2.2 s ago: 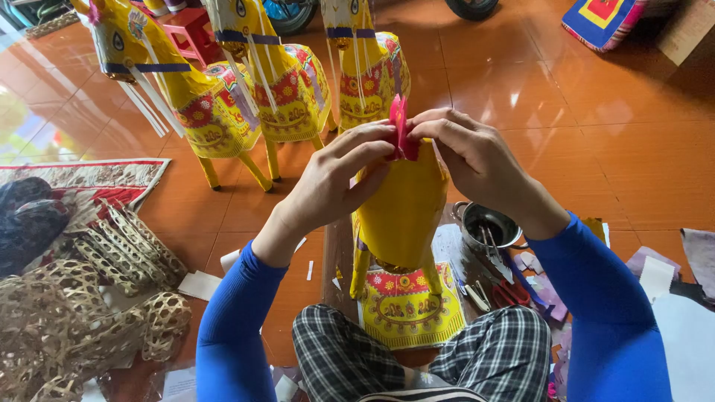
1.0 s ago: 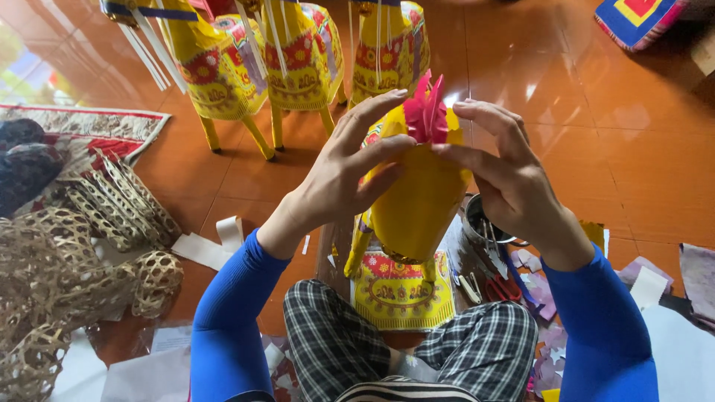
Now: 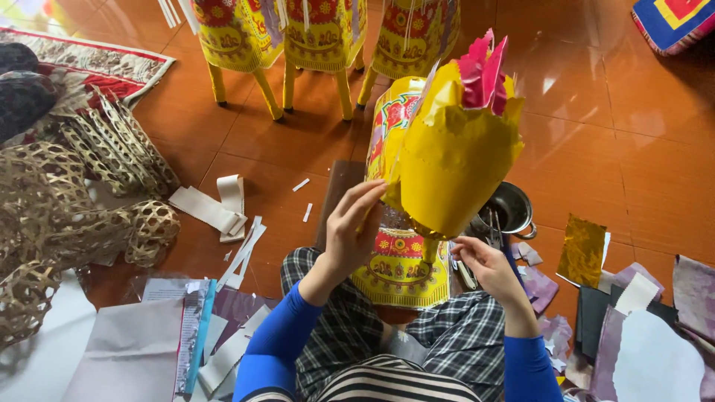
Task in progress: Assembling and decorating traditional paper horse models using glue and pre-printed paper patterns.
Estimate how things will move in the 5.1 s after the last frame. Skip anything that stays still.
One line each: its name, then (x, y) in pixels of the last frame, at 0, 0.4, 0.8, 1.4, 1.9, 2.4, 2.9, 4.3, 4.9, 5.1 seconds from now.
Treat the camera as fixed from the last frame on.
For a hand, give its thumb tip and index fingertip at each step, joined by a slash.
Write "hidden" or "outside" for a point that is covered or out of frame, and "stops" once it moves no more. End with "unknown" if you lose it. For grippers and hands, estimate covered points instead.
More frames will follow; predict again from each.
yellow paper horse with pink ears: (430, 156) (437, 136) (433, 125) (445, 124) (440, 120) (440, 121) (437, 117) (458, 139) (440, 142) (437, 135)
thin dark glue stick: (490, 221) (490, 221) (490, 221) (490, 221) hidden hidden hidden (506, 207) (499, 215) (494, 215)
left hand: (377, 205)/(383, 187) (389, 204)/(398, 188) (391, 177)/(401, 159) (409, 137)/(426, 126) (427, 126)/(436, 124) (419, 129)/(422, 120) (408, 141)/(415, 115) (412, 147)/(421, 125) (414, 147)/(414, 127) (404, 140)/(402, 133)
right hand: (463, 251)/(454, 240) (451, 264)/(441, 253) (419, 255)/(413, 222) (393, 206)/(421, 161) (400, 194)/(433, 156) (401, 178)/(397, 183) (409, 175)/(419, 147) (514, 216)/(516, 212) (506, 222)/(506, 223) (508, 242)/(508, 235)

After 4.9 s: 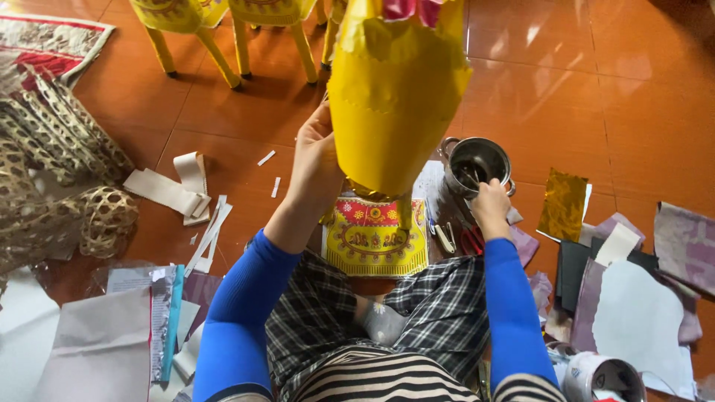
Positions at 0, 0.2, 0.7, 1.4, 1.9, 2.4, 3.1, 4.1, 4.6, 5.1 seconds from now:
yellow paper horse with pink ears: (389, 112) (387, 103) (380, 94) (370, 93) (354, 96) (363, 97) (387, 90) (401, 106) (390, 100) (389, 101)
thin dark glue stick: (475, 183) (467, 184) (407, 198) (383, 172) (387, 168) (390, 179) (477, 188) (467, 207) (457, 228) (457, 228)
left hand: (359, 119)/(358, 95) (348, 111)/(347, 103) (347, 102)/(348, 93) (333, 116)/(343, 97) (318, 135)/(345, 101) (330, 138)/(354, 105) (330, 124)/(359, 102) (376, 113)/(386, 101) (387, 107)/(399, 89) (370, 109)/(384, 92)
right hand: (481, 191)/(481, 191) (482, 212)/(481, 205) (416, 237)/(409, 223) (388, 217)/(377, 208) (387, 213)/(378, 203) (389, 218)/(380, 205) (466, 225)/(468, 210) (497, 84)/outside (486, 76)/outside (503, 75)/outside

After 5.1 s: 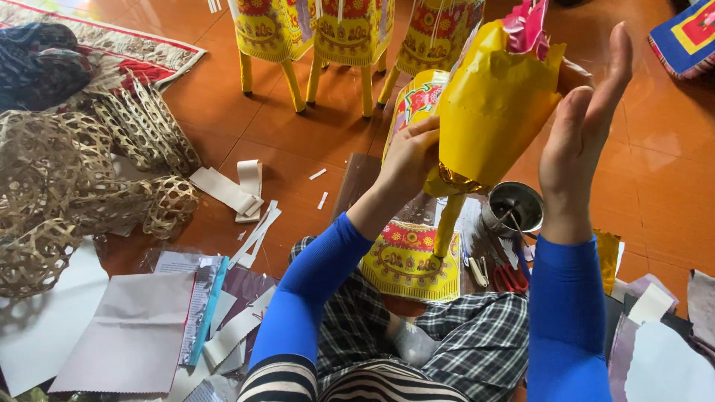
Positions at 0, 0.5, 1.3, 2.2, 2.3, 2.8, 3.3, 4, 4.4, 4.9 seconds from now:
yellow paper horse with pink ears: (469, 117) (471, 120) (473, 121) (469, 114) (467, 112) (463, 119) (464, 125) (457, 138) (471, 153) (457, 142)
left hand: (442, 127)/(455, 116) (453, 123)/(469, 117) (436, 99)/(480, 110) (431, 103)/(482, 125) (428, 112)/(475, 124) (464, 151)/(446, 92) (476, 127)/(452, 94) (366, 238)/(363, 221) (374, 242)/(371, 226) (372, 229)/(370, 221)
right hand: (588, 91)/(622, 28) (580, 100)/(610, 40) (589, 100)/(615, 40) (629, 87)/(624, 36) (631, 92)/(627, 43) (502, 183)/(542, 153) (503, 172)/(558, 154) (471, 237)/(464, 244) (437, 250)/(444, 239) (438, 234)/(447, 224)

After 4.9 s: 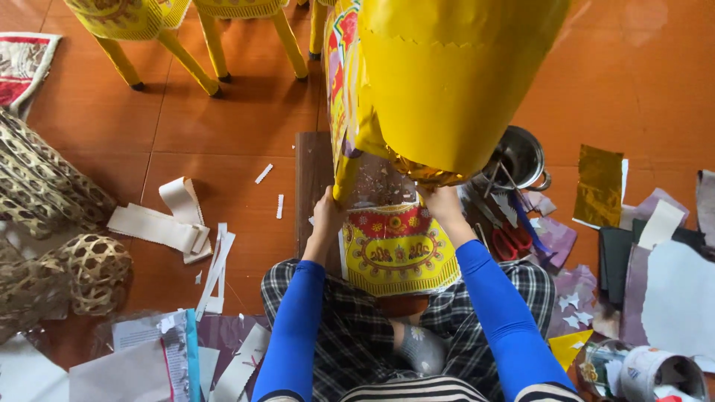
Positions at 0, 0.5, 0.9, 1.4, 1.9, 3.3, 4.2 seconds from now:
yellow paper horse with pink ears: (413, 95) (398, 85) stops
thin dark glue stick: (496, 173) (496, 173) (496, 173) (496, 173) (496, 173) (496, 173) (486, 161)
white scalloped paper cutout: (681, 301) (681, 301) (681, 301) (694, 293) (674, 281) (394, 242) (403, 239)
left hand: (342, 201)/(337, 193) (334, 238)/(324, 223) (405, 308)/(403, 301) (419, 315)/(415, 304) (427, 312)/(424, 307) (332, 224)/(343, 222) (353, 241)/(342, 226)
right hand: (415, 189)/(422, 174) (439, 263)/(440, 258) (482, 275)/(485, 280) (601, 283)/(610, 275) (617, 279)/(615, 283) (400, 281)/(388, 276) (459, 191)/(461, 188)

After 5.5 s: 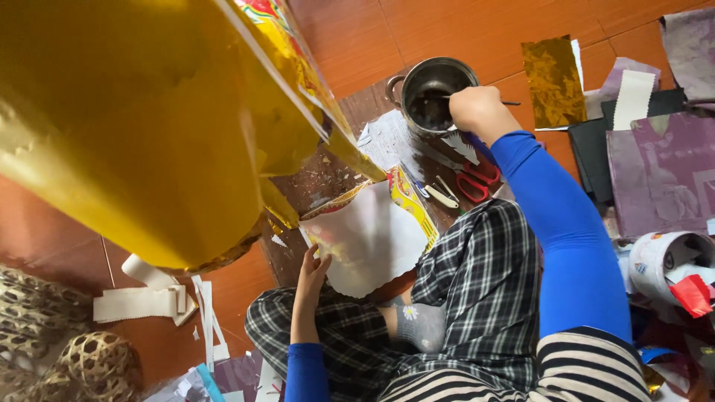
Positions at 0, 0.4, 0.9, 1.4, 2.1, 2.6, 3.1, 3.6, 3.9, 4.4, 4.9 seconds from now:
thin dark glue stick: (445, 98) (446, 98) (461, 135) (438, 221) (422, 219) (418, 213) (431, 217) (424, 205) (404, 208) (337, 228) (353, 241)
left hand: (330, 255)/(317, 244) (332, 255)/(316, 243) (335, 270)/(322, 239) (339, 267)/(324, 234) (335, 265)/(320, 232) (398, 270)/(392, 245) (397, 271)/(393, 245) (397, 268)/(392, 245) (399, 269)/(392, 249) (395, 269)/(384, 244) (403, 272)/(391, 245)
right hand: (463, 114)/(462, 114) (458, 116)/(458, 115) (490, 156)/(488, 165) (463, 257)/(445, 238) (433, 257)/(425, 244) (428, 251)/(420, 237) (444, 240)/(434, 230) (442, 238)/(434, 228) (414, 240)/(407, 225) (350, 253)/(337, 242) (363, 259)/(353, 254)

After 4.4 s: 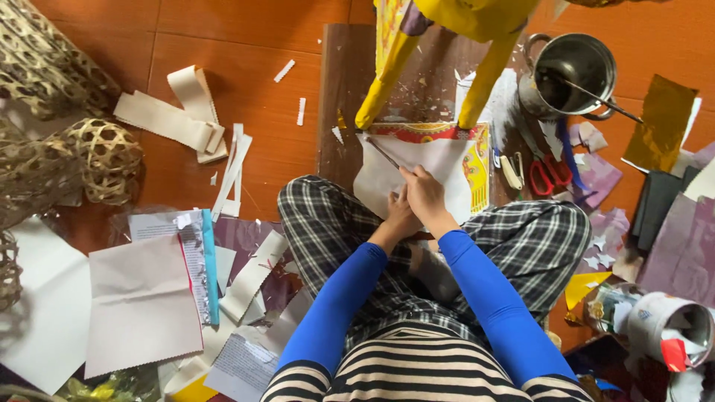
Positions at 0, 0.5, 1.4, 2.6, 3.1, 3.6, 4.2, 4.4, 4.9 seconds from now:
thin dark glue stick: (385, 155) (394, 174) (390, 183) (461, 151) (570, 175) (506, 149) (562, 101) (550, 100) (586, 87)
white scalloped paper cutout: (413, 173) (414, 170) (418, 166) (418, 170) (417, 167) (416, 168) (418, 179) (422, 176) (422, 158)
left hand: (430, 217)/(429, 190) (434, 223)/(433, 194) (429, 223)/(433, 191) (429, 223)/(438, 191) (428, 221)/(437, 189) (427, 216)/(428, 198) (373, 183)/(360, 164) (365, 167)/(364, 139) (381, 161)/(365, 149)
right hand: (410, 181)/(402, 165) (424, 192)/(415, 183) (425, 190)/(413, 186) (498, 164)/(491, 158) (544, 176)/(536, 175) (540, 163)/(537, 160) (586, 118)/(581, 103) (558, 117)/(558, 101) (486, 154)/(482, 138)

